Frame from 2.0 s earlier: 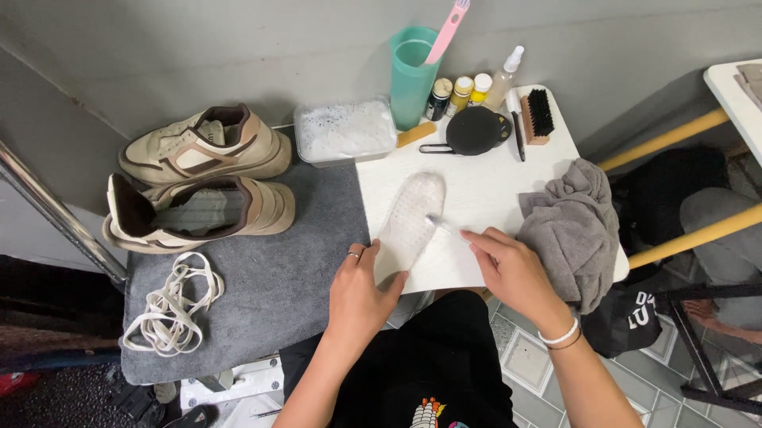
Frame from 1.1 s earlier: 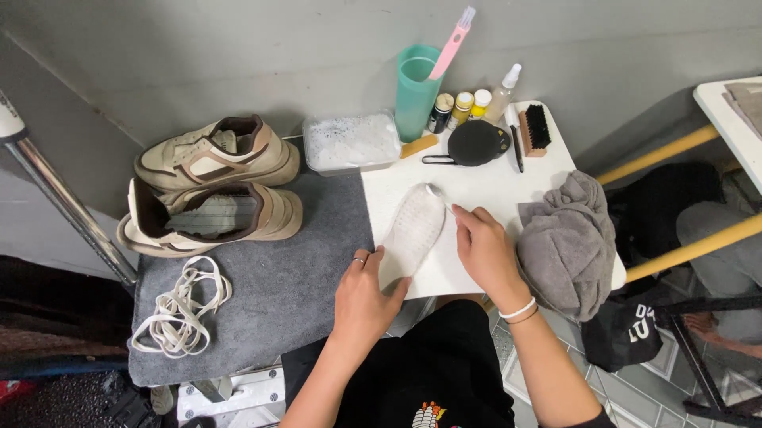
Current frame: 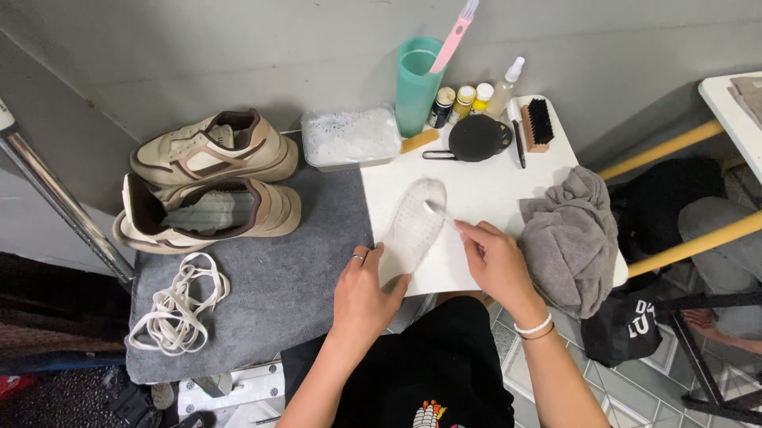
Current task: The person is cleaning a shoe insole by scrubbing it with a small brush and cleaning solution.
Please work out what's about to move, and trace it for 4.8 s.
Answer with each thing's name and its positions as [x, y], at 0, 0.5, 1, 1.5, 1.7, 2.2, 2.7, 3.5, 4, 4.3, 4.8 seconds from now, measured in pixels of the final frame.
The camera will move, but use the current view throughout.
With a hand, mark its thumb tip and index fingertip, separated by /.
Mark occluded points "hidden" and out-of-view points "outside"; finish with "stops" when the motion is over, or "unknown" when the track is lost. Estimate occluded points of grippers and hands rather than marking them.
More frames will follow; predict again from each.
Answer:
small white toothbrush: [448, 219] [453, 199] [432, 227] [445, 194] [440, 198] [426, 219] [444, 193] [420, 218] [352, 175] [341, 173] [345, 184]
right hand: [467, 239]/[453, 227] [470, 215]/[458, 205] [449, 244]/[436, 234] [462, 212]/[451, 199] [454, 218]/[444, 205] [443, 235]/[429, 224] [459, 210]/[449, 200] [440, 233]/[425, 222] [370, 194]/[358, 177] [362, 202]/[351, 180] [362, 202]/[349, 183]

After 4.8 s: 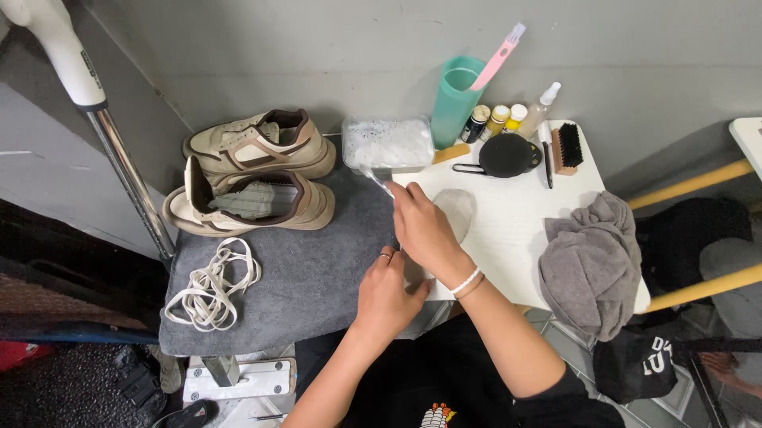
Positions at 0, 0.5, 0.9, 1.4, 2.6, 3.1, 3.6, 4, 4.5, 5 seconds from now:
small white toothbrush: [383, 187] [385, 188] [374, 181] [383, 186] [494, 237] [500, 225] [500, 229] [504, 220] [503, 217] [500, 213]
right hand: [398, 204]/[386, 186] [394, 205]/[387, 187] [384, 197]/[375, 183] [395, 209]/[387, 192] [515, 253]/[494, 241] [523, 239]/[504, 229] [525, 236]/[506, 228] [528, 228]/[509, 220] [528, 226]/[510, 219] [522, 229]/[503, 218]

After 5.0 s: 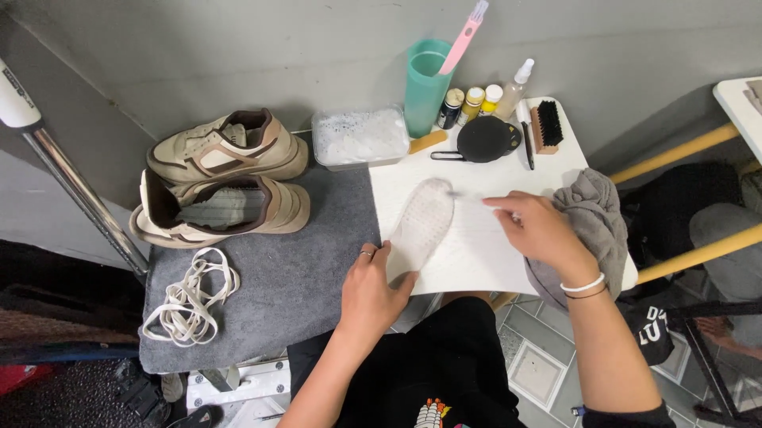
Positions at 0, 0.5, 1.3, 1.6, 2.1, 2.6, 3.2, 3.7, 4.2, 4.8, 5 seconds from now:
small white toothbrush: [479, 200] [457, 205] [465, 200] [456, 206] [460, 199] [455, 199] [451, 216] [451, 198] [446, 189] [453, 179] [449, 190]
left hand: [413, 278]/[385, 245] [414, 278]/[385, 247] [416, 282]/[387, 251] [418, 282]/[388, 251] [417, 280]/[388, 250] [414, 282]/[386, 250] [406, 294]/[383, 267] [409, 283]/[384, 252] [410, 262]/[383, 231] stops
right hand: [501, 214]/[482, 205] [471, 221]/[457, 210] [479, 216]/[466, 205] [470, 222]/[454, 211] [472, 217]/[456, 207] [467, 216]/[456, 202] [464, 232]/[454, 214] [466, 219]/[453, 198] [463, 202]/[450, 185] [469, 196]/[455, 180] [464, 204]/[449, 190]

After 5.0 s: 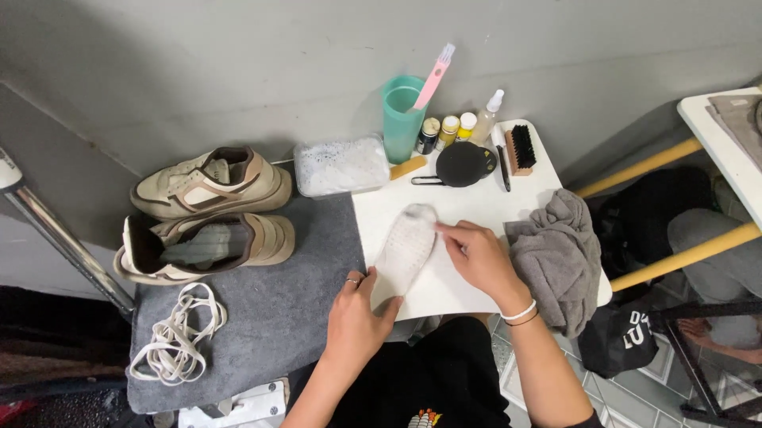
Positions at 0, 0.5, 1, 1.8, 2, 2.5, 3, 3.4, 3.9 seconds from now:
small white toothbrush: [432, 225] [390, 172] [344, 156] [441, 221] [443, 221] [446, 231] [440, 245] [444, 223] [442, 220]
right hand: [448, 238]/[433, 224] [406, 188]/[391, 169] [357, 157]/[348, 161] [454, 233]/[441, 222] [460, 233]/[445, 220] [462, 242]/[445, 231] [461, 254]/[446, 246] [460, 238]/[444, 227] [458, 234]/[442, 223]

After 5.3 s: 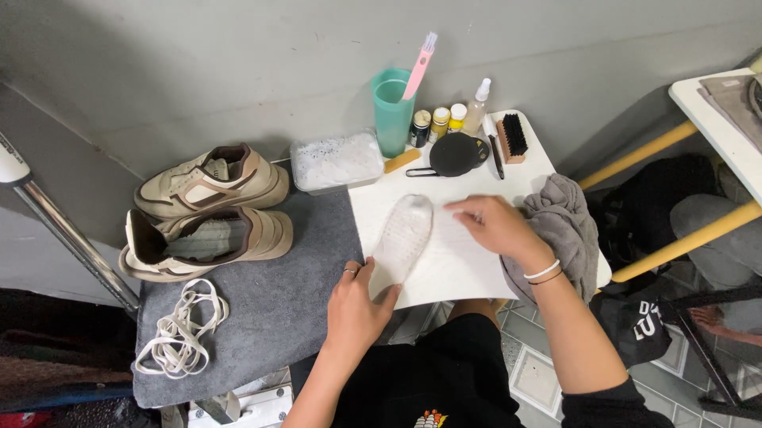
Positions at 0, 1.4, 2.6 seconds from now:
small white toothbrush: [442, 207] [442, 241] [434, 236]
right hand: [458, 217]/[444, 208] [462, 242]/[446, 239] [456, 241]/[442, 239]

